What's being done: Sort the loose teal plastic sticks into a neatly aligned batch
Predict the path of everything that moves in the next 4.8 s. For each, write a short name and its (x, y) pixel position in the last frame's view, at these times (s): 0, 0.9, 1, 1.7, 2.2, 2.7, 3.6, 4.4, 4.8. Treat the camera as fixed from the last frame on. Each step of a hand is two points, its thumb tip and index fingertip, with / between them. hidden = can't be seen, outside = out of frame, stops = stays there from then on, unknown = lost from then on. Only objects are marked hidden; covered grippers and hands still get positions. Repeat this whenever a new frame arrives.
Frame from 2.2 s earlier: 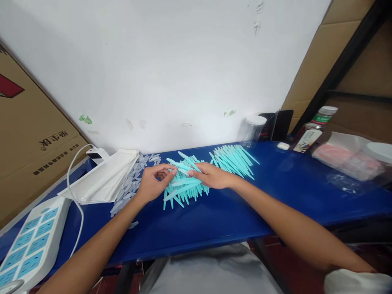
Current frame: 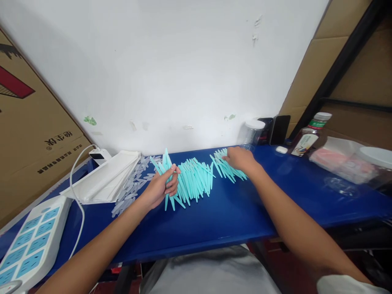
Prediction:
bunch of teal plastic sticks: (165, 169) (168, 172) (168, 172) (170, 173) (173, 175) (177, 177) (179, 179) (178, 184) (178, 185)
left hand: (178, 165)/(180, 174) (178, 167)/(180, 174) (178, 168)/(180, 174) (180, 170)/(186, 176) (185, 175)/(183, 189) (187, 177)/(187, 193) (190, 182)/(191, 193) (189, 180)/(192, 188) (189, 179)/(193, 188)
right hand: (223, 157)/(229, 157) (221, 165)/(222, 163) (221, 165)/(223, 163) (210, 173)/(219, 176) (189, 171)/(191, 175) (189, 167)/(193, 172) (189, 165)/(189, 171) (231, 152)/(233, 156) (231, 153)/(235, 156)

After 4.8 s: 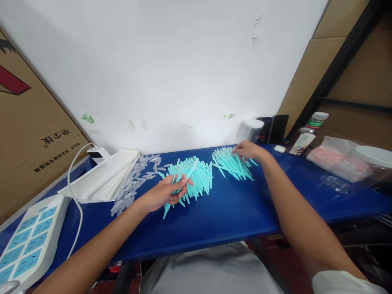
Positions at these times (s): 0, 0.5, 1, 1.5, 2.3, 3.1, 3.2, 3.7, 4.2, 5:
left hand: (189, 178)/(192, 187) (188, 178)/(192, 187) (188, 177)/(192, 186) (188, 177)/(192, 186) (188, 177)/(192, 186) (189, 177)/(193, 186) (189, 177)/(193, 186) (189, 178)/(191, 188) (191, 185)/(195, 195) (186, 179)/(190, 192)
right hand: (231, 152)/(234, 155) (235, 149)/(237, 149) (221, 170)/(227, 167) (220, 164)/(225, 167) (230, 163)/(237, 163) (225, 157)/(231, 159) (225, 156)/(229, 158) (192, 173)/(187, 171) (185, 177)/(190, 182) (192, 169)/(192, 169)

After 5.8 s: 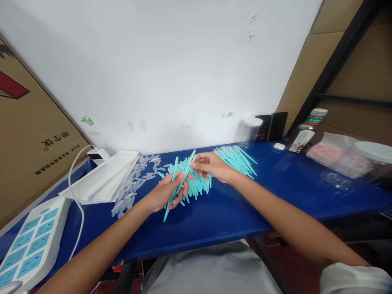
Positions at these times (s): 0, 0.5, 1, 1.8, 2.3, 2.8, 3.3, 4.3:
bunch of teal plastic sticks: (178, 186) (179, 183) (172, 187) (172, 190) (177, 199) (180, 185) (183, 192) (231, 161)
pair of capped teal sticks: (186, 173) (189, 172) (231, 159) hidden hidden hidden hidden hidden
left hand: (186, 173)/(192, 179) (187, 175)/(194, 181) (186, 173)/(192, 181) (184, 173)/(191, 180) (193, 186)/(197, 192) (182, 176)/(195, 181) (186, 175)/(192, 184) (197, 189)/(204, 191)
right hand: (192, 167)/(194, 168) (190, 163)/(193, 167) (225, 152)/(235, 154) (224, 151)/(228, 147) (188, 171)/(186, 171) (195, 160)/(192, 160) (188, 175)/(185, 171) (233, 148)/(234, 149)

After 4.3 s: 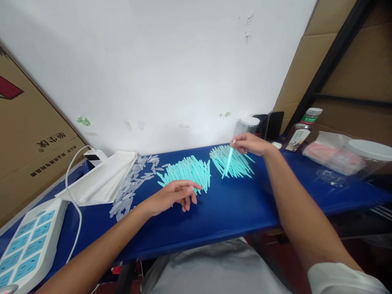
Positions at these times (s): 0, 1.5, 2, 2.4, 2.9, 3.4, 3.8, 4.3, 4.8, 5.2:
teal plastic stick: hidden hidden hidden hidden (225, 146) (234, 144) hidden hidden hidden hidden
bunch of teal plastic sticks: hidden hidden hidden hidden hidden hidden hidden hidden (201, 176) (198, 166)
left hand: (195, 189)/(203, 191) (161, 160)/(164, 161) (162, 160)/(164, 163) (165, 162)/(166, 165) (167, 163)/(168, 166) (169, 164)/(170, 167) (163, 162)/(163, 165) (155, 165)/(154, 162) (159, 170)/(160, 168) (155, 167)/(159, 166)

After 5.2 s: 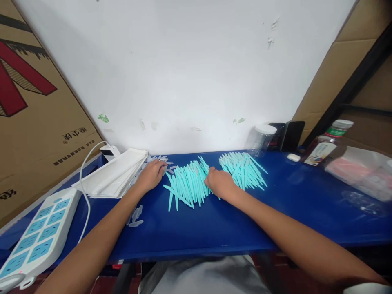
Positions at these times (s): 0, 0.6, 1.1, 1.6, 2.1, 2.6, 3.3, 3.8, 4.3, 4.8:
bunch of teal plastic sticks: (206, 171) (200, 161) stops
left hand: (164, 167)/(167, 166) (171, 165)/(173, 164) (166, 165)/(167, 162) (169, 170)/(170, 170) (169, 165)/(168, 168) (171, 165)/(171, 166) (178, 174)/(173, 171) (175, 164)/(177, 166) (174, 164)/(176, 167) (174, 164)/(177, 163)
right hand: (210, 178)/(212, 175) (201, 167)/(201, 173) (202, 165)/(207, 170) stops

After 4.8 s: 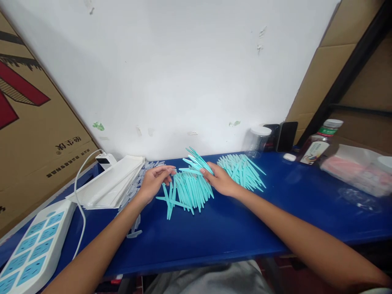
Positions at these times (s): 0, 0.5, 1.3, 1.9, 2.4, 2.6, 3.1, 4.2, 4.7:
bunch of teal plastic sticks: (197, 163) (196, 165) (194, 167) (198, 164) (197, 165) (193, 169) stops
clear plastic cap: (174, 171) (178, 173) (183, 175) hidden hidden hidden hidden hidden hidden
clear plastic cap: hidden hidden hidden (160, 179) (166, 170) (170, 169) (173, 170) stops
left hand: (173, 169)/(175, 168) (175, 171)/(179, 170) (180, 174)/(184, 173) (163, 182)/(156, 182) (167, 173)/(165, 173) (170, 171)/(172, 170) stops
right hand: (201, 170)/(206, 177) (200, 170)/(205, 177) (198, 174)/(202, 178) (201, 170)/(207, 176) (200, 172)/(205, 177) (198, 176)/(206, 180) stops

